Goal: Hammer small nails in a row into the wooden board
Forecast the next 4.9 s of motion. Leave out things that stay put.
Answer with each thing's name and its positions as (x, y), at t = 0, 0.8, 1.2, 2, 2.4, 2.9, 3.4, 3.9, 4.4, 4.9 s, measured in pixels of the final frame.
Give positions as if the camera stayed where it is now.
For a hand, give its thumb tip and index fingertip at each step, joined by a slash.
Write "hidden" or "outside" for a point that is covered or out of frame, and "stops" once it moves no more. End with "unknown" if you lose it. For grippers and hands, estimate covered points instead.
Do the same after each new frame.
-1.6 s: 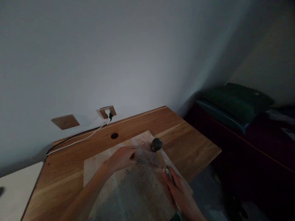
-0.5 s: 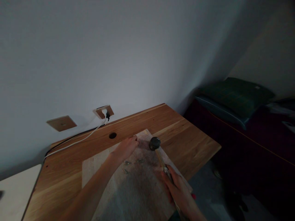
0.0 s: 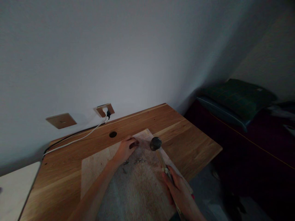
rubber mallet with black head: (161, 159) (144, 155) (148, 154) (158, 159) (158, 158) (158, 159) (146, 155) (139, 159) (154, 160) (155, 159)
left hand: (136, 146)/(139, 145) (132, 148)/(137, 138) (133, 147)/(136, 138) (126, 151)/(130, 150) (127, 150)/(129, 153) (129, 148)/(132, 149) (129, 149)/(131, 142) (125, 151)/(129, 142) (137, 165)/(145, 162) (133, 162)/(140, 160)
right hand: (163, 172)/(160, 171) (146, 166)/(145, 165) (150, 167)/(148, 167) (160, 172)/(159, 169) (161, 173)/(160, 168) (161, 173)/(160, 169) (148, 168)/(146, 165) (141, 172)/(140, 168) (155, 173)/(154, 171) (156, 173)/(154, 172)

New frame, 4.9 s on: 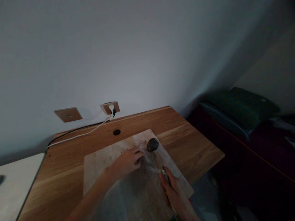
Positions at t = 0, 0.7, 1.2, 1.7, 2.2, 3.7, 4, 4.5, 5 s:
rubber mallet with black head: (158, 160) (158, 159) (158, 160) (158, 160) hidden (159, 159) (159, 159) (150, 160) (131, 160)
left hand: (137, 160)/(143, 159) (126, 148)/(128, 148) (125, 148)/(128, 149) (127, 150)/(130, 150) (124, 151)/(129, 142) (119, 152)/(124, 150) (119, 153)/(123, 151) (119, 154)/(123, 151) (118, 154)/(121, 146)

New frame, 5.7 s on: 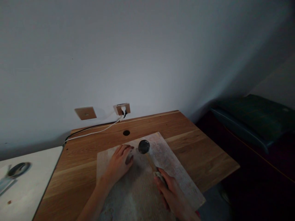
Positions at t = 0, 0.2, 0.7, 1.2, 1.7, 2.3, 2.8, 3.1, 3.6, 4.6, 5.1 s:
rubber mallet with black head: (151, 161) (162, 164) (162, 163) (162, 164) (162, 164) (135, 163) (136, 163) (135, 164) (135, 164) (136, 165) (160, 167)
left hand: (130, 158)/(134, 150) (136, 171)/(144, 167) (127, 158)/(132, 156) (125, 154)/(129, 154) (125, 155)/(128, 154) (120, 156)/(124, 148) (121, 156)/(125, 146) (121, 156)/(125, 146) (122, 157)/(125, 146) (121, 156)/(125, 147) (133, 165)/(138, 159)
right hand: (155, 176)/(152, 171) (165, 177)/(162, 173) (166, 177)/(163, 173) (166, 177)/(164, 172) (166, 177)/(163, 174) (138, 176)/(137, 171) (138, 177)/(139, 171) (138, 178)/(138, 172) (138, 178)/(138, 171) (139, 177)/(139, 171) (163, 180)/(162, 175)

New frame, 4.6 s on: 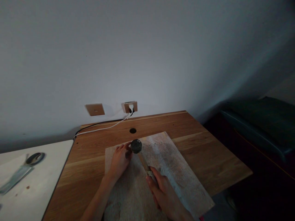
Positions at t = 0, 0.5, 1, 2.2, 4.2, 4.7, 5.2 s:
rubber mallet with black head: (143, 161) (166, 165) (167, 166) (161, 164) hidden (171, 168) (166, 169)
left hand: (128, 152)/(132, 143) (140, 162)/(145, 156) (129, 152)/(133, 151) (126, 153)/(130, 147) (120, 154)/(125, 152) stops
right hand: (147, 174)/(146, 168) (170, 179)/(168, 174) (172, 181)/(170, 175) (165, 179)/(161, 175) unknown

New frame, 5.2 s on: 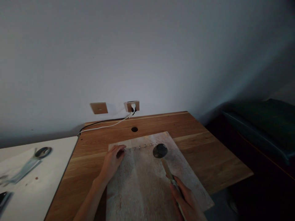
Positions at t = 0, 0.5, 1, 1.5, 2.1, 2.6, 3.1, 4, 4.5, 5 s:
rubber mallet with black head: (166, 168) (135, 161) (135, 162) (171, 178) (159, 179) stops
pale wooden board: (153, 177) (153, 177) (153, 177) (153, 177) (153, 177) (201, 151) (206, 152) (200, 152) (154, 168) (143, 175)
left hand: (123, 152)/(126, 148) (120, 153)/(124, 147) (120, 153)/(122, 144) (123, 152)/(125, 145) (133, 179)/(134, 165) (169, 155)/(173, 152) (150, 146)/(151, 148) (165, 133)/(164, 127) (117, 142)/(116, 139) (116, 154)/(125, 150)
right hand: (169, 182)/(168, 177) (136, 174)/(135, 171) (137, 173)/(135, 173) (170, 191)/(165, 191) (206, 195)/(197, 179) (243, 163)/(237, 158) (162, 183)/(162, 189) (244, 166)/(243, 164) (216, 190)/(212, 177) (156, 141)/(156, 140)

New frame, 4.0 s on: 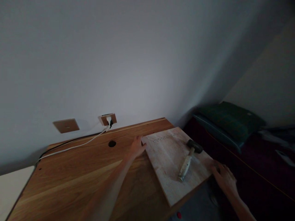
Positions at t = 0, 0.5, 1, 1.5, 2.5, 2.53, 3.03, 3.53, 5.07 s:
pale wooden board: (176, 158) (134, 187) (122, 198) (122, 198) (122, 198) (122, 198) (122, 198) (122, 198) outside
left hand: (144, 144)/(143, 138) (89, 164)/(90, 161) (87, 181)/(99, 172) (90, 176)/(97, 168) (98, 175)/(101, 172) (97, 175)/(102, 172) (97, 173)/(101, 172) (98, 171)/(103, 169) unknown
right hand: (211, 165)/(212, 162) (191, 196)/(188, 183) (133, 155)/(134, 154) (127, 162)/(127, 159) (122, 165)/(117, 165) (122, 166)/(116, 165) (115, 166)/(110, 166) (108, 168)/(104, 169) (123, 204)/(119, 194)

